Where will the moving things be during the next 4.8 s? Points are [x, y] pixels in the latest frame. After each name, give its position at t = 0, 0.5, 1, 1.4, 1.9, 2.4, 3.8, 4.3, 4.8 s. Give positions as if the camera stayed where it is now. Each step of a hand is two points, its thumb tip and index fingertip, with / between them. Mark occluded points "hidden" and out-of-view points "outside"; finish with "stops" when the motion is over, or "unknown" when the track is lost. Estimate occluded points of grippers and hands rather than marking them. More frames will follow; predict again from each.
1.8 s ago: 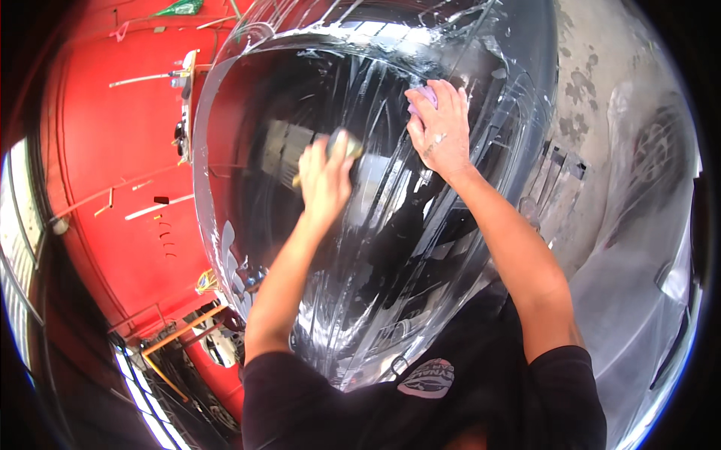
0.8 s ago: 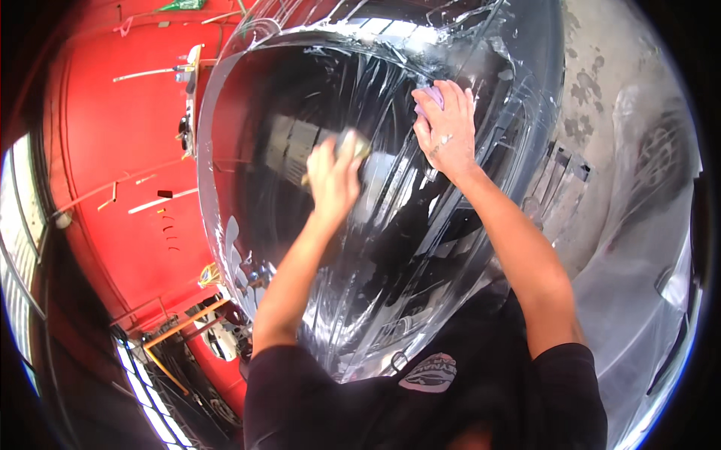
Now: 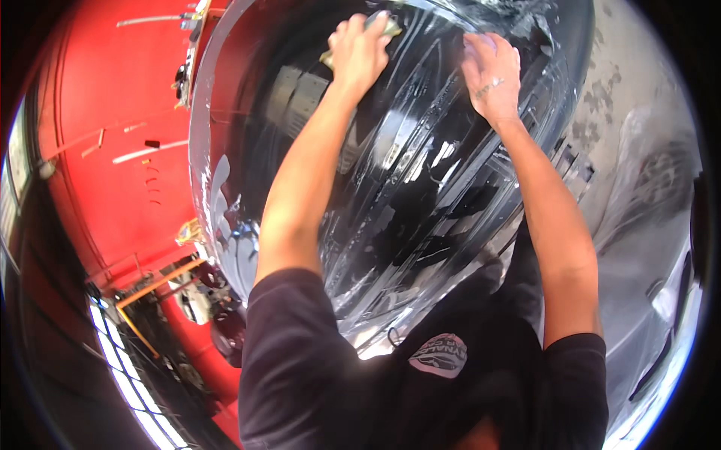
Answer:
yellow-grey sanding block: [376, 29] [334, 135] [329, 150] [345, 102] [373, 59] [406, 47] [392, 2] [443, 56] [442, 50]
purple cloth: [478, 48] [491, 49] [494, 49] [495, 47] [493, 46] [492, 45] [477, 52] [496, 51] [497, 53]
left hand: [385, 38]/[385, 16] [338, 145]/[339, 120] [333, 162]/[334, 137] [352, 114]/[353, 88] [379, 72]/[382, 45] [414, 60]/[422, 36] [414, 3]/outside [444, 66]/[450, 38] [470, 47]/[465, 21]
right hand: [468, 55]/[467, 33] [480, 57]/[481, 36] [481, 59]/[482, 37] [484, 55]/[486, 34] [484, 53]/[484, 33] [479, 53]/[481, 31] [461, 73]/[462, 44] [487, 59]/[493, 36] [490, 55]/[495, 34]

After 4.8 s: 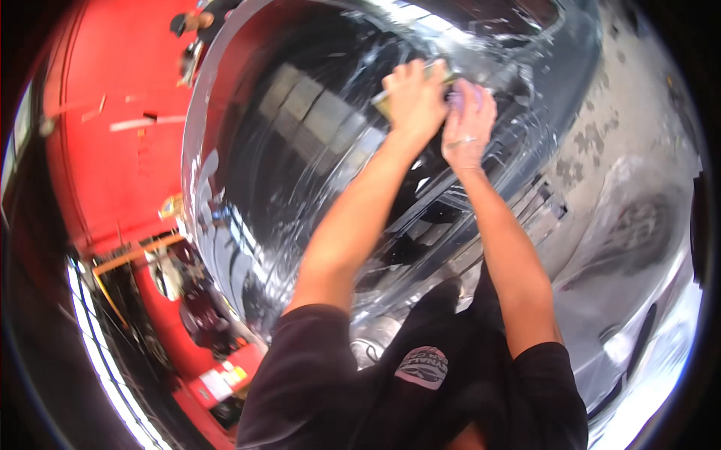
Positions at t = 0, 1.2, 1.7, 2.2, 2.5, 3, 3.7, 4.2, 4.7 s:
yellow-grey sanding block: [411, 90] [324, 317] [331, 322] [313, 296] [330, 285] [329, 243] [382, 169] [324, 145] [334, 154]
purple cloth: [460, 100] [283, 262] [315, 182] [283, 262] [283, 262] [283, 262] [283, 262] [298, 238] [292, 255]
left hand: [439, 89]/[438, 64] [330, 318]/[311, 310] [327, 320]/[316, 316] [312, 292]/[305, 282] [322, 289]/[320, 277] [265, 377]/[265, 362] [261, 359]/[248, 347] [302, 239]/[282, 237] [295, 256]/[281, 255]
right hand: [454, 100]/[462, 80] [298, 263]/[283, 257] [322, 196]/[300, 179] [328, 303]/[304, 297] [341, 300]/[316, 280] [343, 254]/[320, 231] [385, 186]/[385, 156] [339, 150]/[317, 135] [358, 156]/[326, 156]

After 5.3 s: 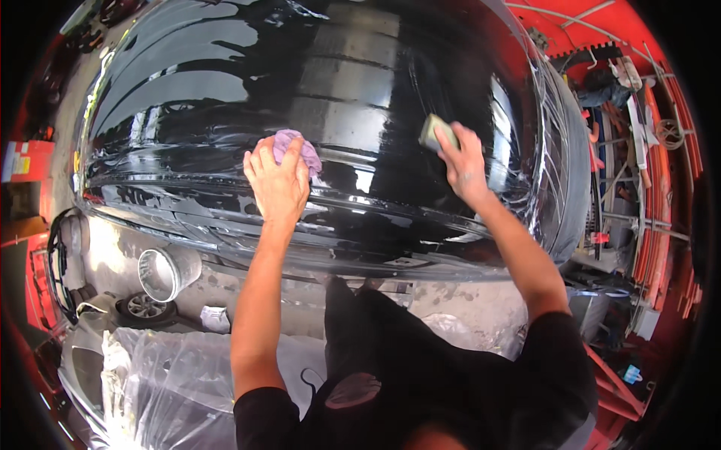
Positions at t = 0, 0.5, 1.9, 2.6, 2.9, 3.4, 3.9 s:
yellow-grey sanding block: [437, 134] [424, 123] [418, 149] [320, 88] [376, 139] [386, 129] [425, 147]
purple cloth: [295, 151] [290, 149] [228, 146] [235, 140] [226, 145] [221, 145] [214, 154]
left hand: [299, 159]/[299, 138] [310, 162]/[293, 144] [244, 142]/[224, 134] [249, 136]/[232, 126] [244, 141]/[227, 133] [238, 145]/[225, 133] [228, 148]/[214, 140]
right hand: [443, 156]/[436, 134] [431, 144]/[419, 121] [431, 167]/[413, 153] [338, 98]/[318, 89] [394, 155]/[372, 143] [404, 144]/[384, 129] [434, 166]/[422, 149]

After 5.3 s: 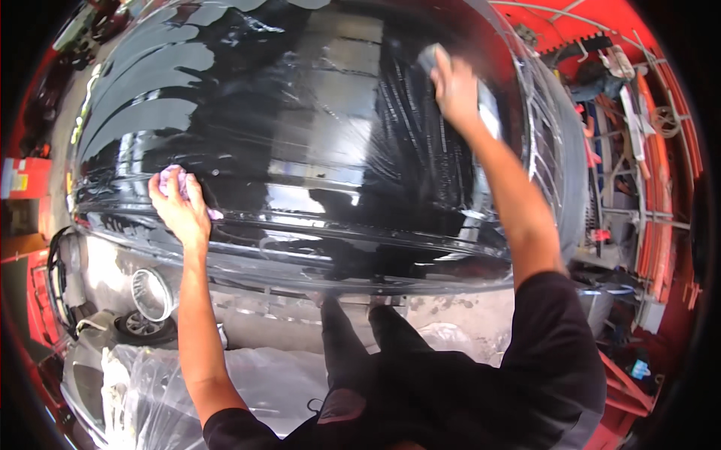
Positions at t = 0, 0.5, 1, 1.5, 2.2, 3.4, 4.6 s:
yellow-grey sanding block: [433, 60] [427, 52] [462, 68] [428, 38] [397, 149] [454, 65] [453, 105]
purple cloth: [176, 184] [178, 182] [178, 180] [182, 177] [177, 191] [184, 182] [361, 86]
left hand: [191, 177]/[176, 167] [190, 174]/[177, 164] [190, 174]/[183, 160] [197, 170]/[185, 161] [191, 184]/[180, 175] [196, 177]/[188, 170] [371, 85]/[367, 70]
right hand: [436, 74]/[437, 54] [430, 69]/[430, 49] [465, 81]/[469, 61] [431, 52]/[431, 41] [407, 172]/[397, 147] [455, 79]/[458, 59] [455, 126]/[461, 101]

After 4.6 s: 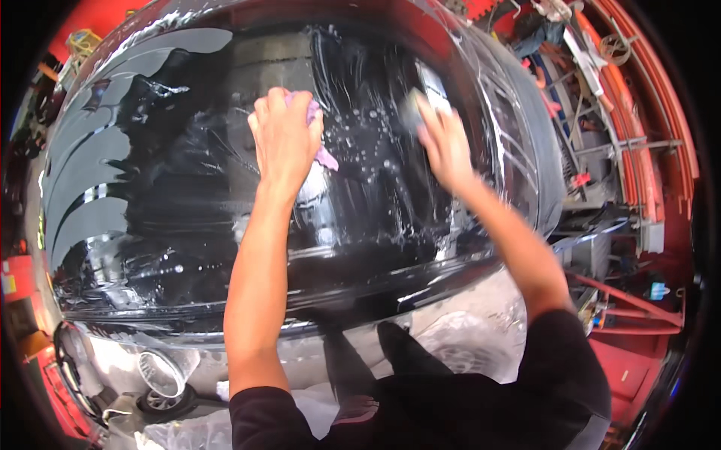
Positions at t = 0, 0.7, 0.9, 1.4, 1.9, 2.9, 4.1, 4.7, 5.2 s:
yellow-grey sanding block: [415, 111] [435, 159] [378, 6] [391, 39] [396, 37] [422, 81] [439, 40] [472, 57] [464, 66]
purple cloth: [305, 118] [331, 100] [346, 97] [335, 104] [331, 103] [330, 102] [325, 95] stops
left hand: [317, 115]/[309, 97] [339, 103]/[334, 86] [352, 97]/[344, 79] [344, 109]/[337, 86] [340, 108]/[333, 86] [340, 112]/[334, 92] [334, 99]/[330, 81] [337, 90]/[333, 72] [334, 93]/[329, 74]
right hand: [422, 134]/[423, 104] [442, 176]/[434, 150] [386, 15]/outside [403, 52]/[395, 28] [406, 52]/[401, 28] [436, 96]/[426, 73] [443, 52]/[444, 32] [472, 70]/[476, 54] [469, 77]/[471, 59]

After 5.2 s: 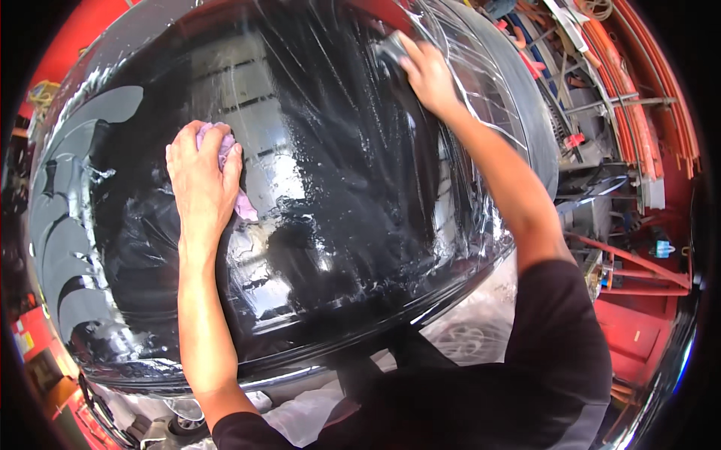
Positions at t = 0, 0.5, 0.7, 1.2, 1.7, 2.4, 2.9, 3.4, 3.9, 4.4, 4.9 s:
yellow-grey sanding block: [393, 49] [380, 74] [364, 38] [343, 5] [377, 11] [447, 111] [422, 71] [412, 65] [434, 118] [431, 134] [426, 114]
purple cloth: [221, 152] [216, 158] [207, 159] [209, 158] [207, 157] [202, 161] [196, 164] [198, 162] stops
left hand: [233, 149]/[223, 127] [228, 156]/[217, 134] [223, 161]/[212, 139] [223, 163]/[212, 140] [221, 160]/[211, 138] [216, 163]/[206, 139] [209, 164]/[201, 140] [212, 164]/[203, 141] [211, 157]/[201, 136] [205, 148]/[194, 128] [207, 146]/[197, 127]
right hand: [402, 61]/[400, 39] [394, 88]/[387, 62] [372, 54]/[369, 31] [353, 20]/[350, 2] [384, 20]/[384, 4] [452, 125]/[451, 98] [429, 85]/[426, 59] [423, 81]/[418, 56] [442, 136]/[443, 111] [437, 152]/[439, 129] [430, 131]/[433, 107]

